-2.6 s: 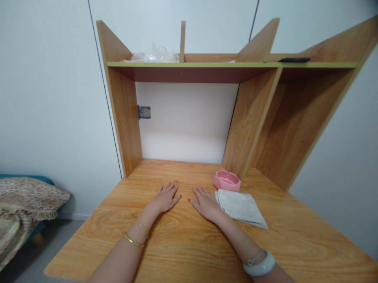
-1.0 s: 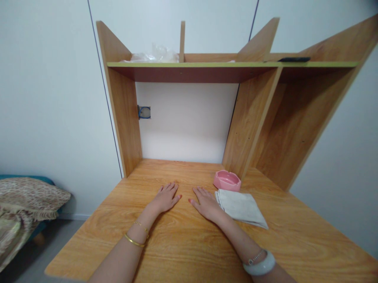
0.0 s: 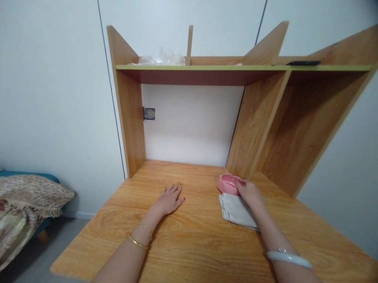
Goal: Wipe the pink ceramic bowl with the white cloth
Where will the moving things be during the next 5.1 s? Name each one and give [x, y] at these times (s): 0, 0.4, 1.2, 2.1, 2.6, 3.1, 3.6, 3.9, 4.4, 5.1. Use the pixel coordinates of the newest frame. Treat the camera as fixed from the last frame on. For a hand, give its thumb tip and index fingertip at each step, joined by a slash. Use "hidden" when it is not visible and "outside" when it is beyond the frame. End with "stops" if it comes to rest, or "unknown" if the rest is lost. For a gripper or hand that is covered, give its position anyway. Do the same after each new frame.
pink ceramic bowl: [230, 184] [230, 184] [215, 181] [195, 193] [191, 197] [170, 188] [153, 180] [149, 179] stops
left hand: [185, 199]/[181, 189] [185, 199]/[181, 188] [187, 186]/[186, 180] [188, 185]/[186, 188] [184, 192]/[185, 198] unknown
right hand: [237, 181]/[239, 182] [238, 184]/[238, 185] [226, 183]/[225, 173] [204, 193]/[199, 185] [201, 195]/[196, 186] [199, 188]/[198, 183] [198, 188]/[197, 183] [197, 189]/[197, 183] [202, 191]/[201, 186] [219, 202]/[220, 190]

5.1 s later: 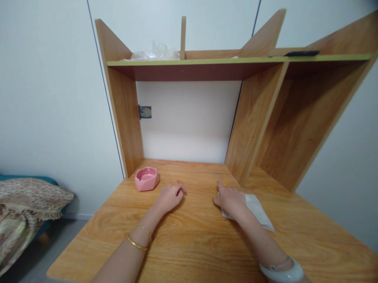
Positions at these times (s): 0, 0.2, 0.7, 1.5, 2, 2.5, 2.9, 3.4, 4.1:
folded white cloth: [250, 209] [249, 209] [213, 190] [194, 195] [157, 204] [148, 203] [140, 203] stops
left hand: [180, 193]/[185, 194] [179, 193]/[184, 193] [177, 189]/[182, 189] [179, 191]/[179, 188] [142, 196]/[145, 191] unknown
right hand: [218, 199]/[219, 187] [222, 202]/[218, 188] [209, 198]/[198, 189] [209, 198]/[196, 193] [208, 195]/[198, 192] [203, 194]/[194, 189] [193, 200]/[195, 187] stops

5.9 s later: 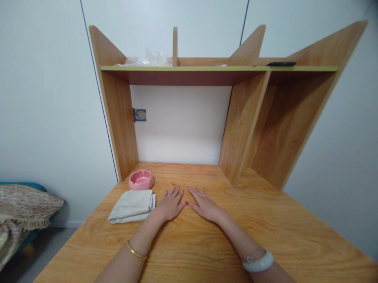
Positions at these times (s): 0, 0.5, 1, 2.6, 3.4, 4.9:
pink ceramic bowl: [141, 180] [141, 180] [142, 180] [181, 188] [184, 189] hidden
right hand: [187, 203]/[189, 190] [188, 204]/[189, 191] [188, 204]/[189, 191] [185, 188]/[184, 184] [189, 192]/[184, 189] [141, 214]/[146, 208]

